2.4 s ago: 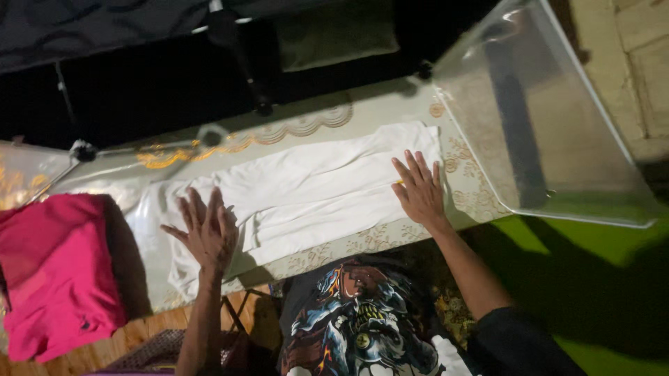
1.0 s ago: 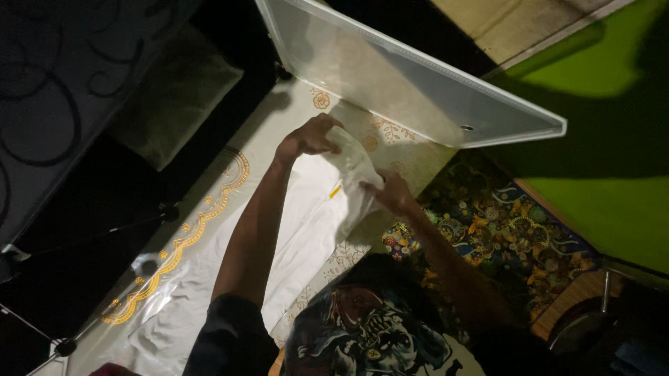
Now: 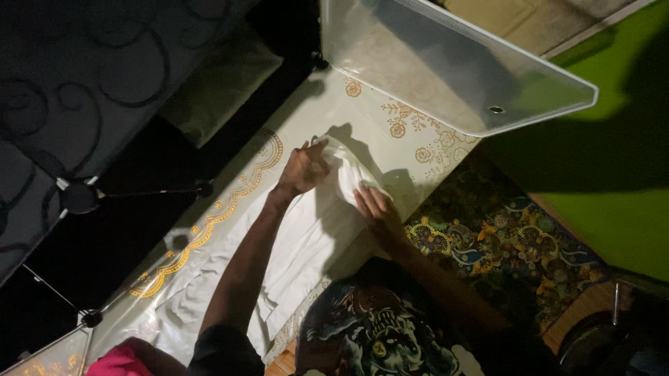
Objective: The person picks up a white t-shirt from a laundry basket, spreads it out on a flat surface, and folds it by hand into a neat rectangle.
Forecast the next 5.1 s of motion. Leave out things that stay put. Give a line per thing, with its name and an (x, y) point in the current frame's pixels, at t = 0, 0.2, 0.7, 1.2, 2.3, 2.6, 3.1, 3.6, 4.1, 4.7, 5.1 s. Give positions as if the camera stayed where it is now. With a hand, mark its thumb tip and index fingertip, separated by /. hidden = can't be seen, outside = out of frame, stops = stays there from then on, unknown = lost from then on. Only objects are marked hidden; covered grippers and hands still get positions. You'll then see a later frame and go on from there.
white t-shirt with blue logo: (287, 245) (289, 241) (290, 244) (288, 238) (292, 240) (293, 241) (305, 223) (311, 215) (308, 219) (299, 221) (298, 222)
left hand: (331, 159)/(333, 153) (341, 149)/(331, 136) (318, 147)/(318, 150) (320, 149)/(314, 130) (338, 159)/(327, 133) (338, 156)/(336, 143) (336, 138)/(335, 127) (290, 179)/(298, 165) (328, 169)/(335, 150) (338, 158)/(347, 137) (317, 142)/(299, 130)
right hand: (369, 202)/(358, 190) (357, 210)/(352, 193) (364, 203)/(360, 189) (356, 210)/(355, 198) (352, 183)/(353, 168) (360, 202)/(374, 183) (382, 173)/(387, 165) (347, 234)/(338, 215) (366, 194)/(340, 186) (373, 226)/(354, 218) (366, 188)/(363, 175)

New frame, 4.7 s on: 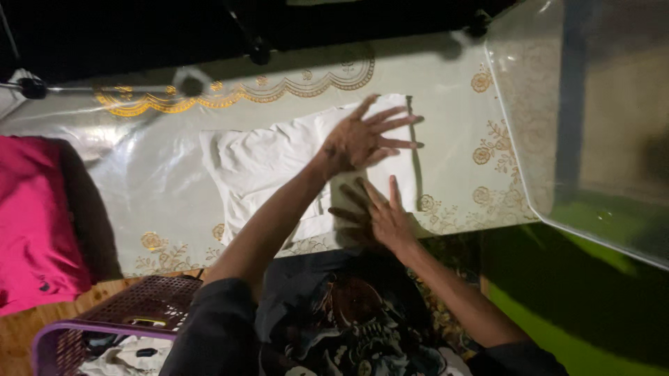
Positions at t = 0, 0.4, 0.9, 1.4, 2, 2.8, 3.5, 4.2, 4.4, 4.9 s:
white t-shirt with blue logo: (311, 172) (308, 171) (298, 174) (256, 190) (264, 197) (262, 196) (261, 198) (249, 210) (252, 205) (248, 213)
left hand: (402, 152)/(426, 139) (387, 115)/(379, 88) (387, 135)/(381, 138) (249, 167)/(259, 167) (268, 193)/(271, 160) (267, 185)/(239, 157) (241, 208)/(228, 180) (239, 262)/(219, 266) (233, 258)/(234, 269) (230, 265)/(244, 273)
right hand: (371, 226)/(359, 205) (394, 191)/(401, 179) (375, 187)/(386, 181) (270, 244)/(270, 234) (268, 237)/(273, 226) (265, 184)/(250, 171) (273, 226)/(260, 184) (225, 250)/(200, 241) (224, 244)/(212, 238) (213, 239)/(204, 234)

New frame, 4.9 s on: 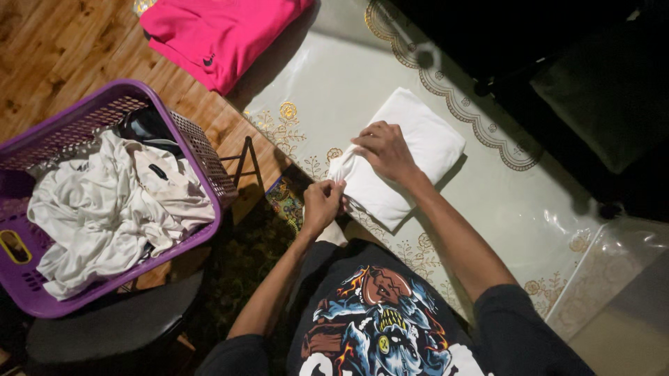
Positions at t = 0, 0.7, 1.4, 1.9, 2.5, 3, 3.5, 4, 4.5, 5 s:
white t-shirt with blue logo: (399, 160) (393, 164) (401, 162) (403, 158) (414, 161) (415, 170) (418, 167) (420, 166) (423, 172) (421, 175)
left hand: (344, 181)/(345, 196) (330, 176)/(334, 187) (391, 202)/(387, 169) (368, 224)/(383, 209) (385, 184)/(396, 154) (399, 179)/(415, 158) (392, 209)/(414, 150) (383, 207)/(400, 152) (415, 202)/(435, 150) (438, 167)/(455, 156)
right hand: (356, 153)/(353, 143) (367, 150)/(356, 134) (387, 146)/(383, 122) (399, 149)/(390, 125) (395, 182)/(414, 149) (396, 205)/(427, 173) (385, 229)/(402, 189) (388, 213)/(421, 169) (395, 198)/(429, 166) (402, 206)/(447, 161)

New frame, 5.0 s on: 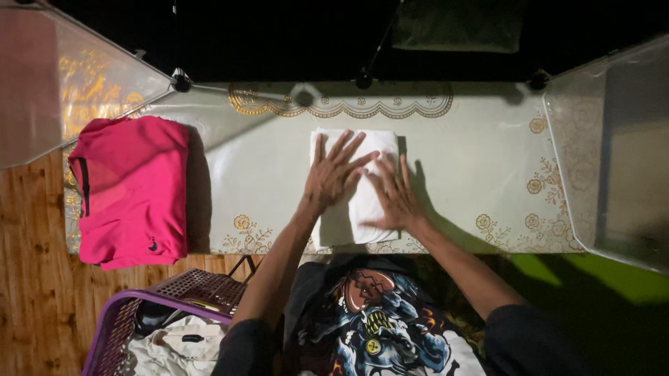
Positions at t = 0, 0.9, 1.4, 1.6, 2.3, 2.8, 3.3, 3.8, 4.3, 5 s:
white t-shirt with blue logo: (355, 188) (358, 188) (403, 132) (386, 154) (374, 167) (364, 164) (361, 159) (367, 163) (363, 172) (366, 174)
left hand: (365, 172)/(374, 152) (359, 183)/(339, 172) (310, 112)/(353, 113) (353, 163)/(349, 145) (328, 137)/(318, 124) (401, 143)/(401, 123) (396, 116)/(394, 101) (353, 143)/(344, 115) (325, 152)/(307, 128) (335, 165)/(330, 137)
right hand: (357, 224)/(365, 166) (374, 190)/(405, 172) (396, 163)/(391, 154) (383, 197)/(370, 184) (374, 189)/(371, 170) (391, 194)/(387, 182) (385, 188)/(380, 180) (372, 186)/(387, 136) (395, 138)/(402, 123) (357, 193)/(353, 166)

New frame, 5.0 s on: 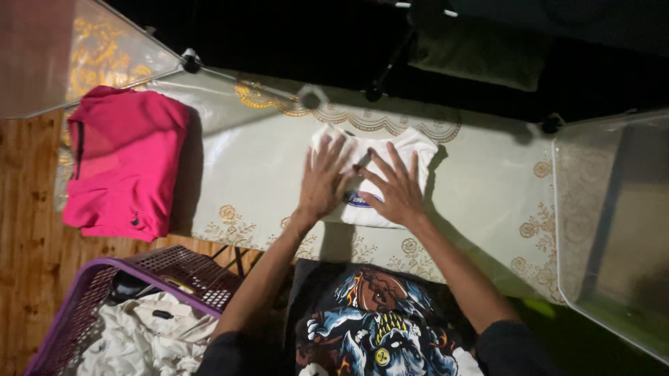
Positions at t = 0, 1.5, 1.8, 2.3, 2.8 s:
left hand: (342, 165)/(341, 137) (338, 164)/(327, 138) (355, 173)/(353, 146) (335, 150)/(329, 126) (336, 163)/(315, 162)
right hand: (360, 195)/(359, 168) (399, 175)/(411, 146) (356, 194)/(358, 164) (405, 153)/(424, 130) (400, 171)/(423, 168)

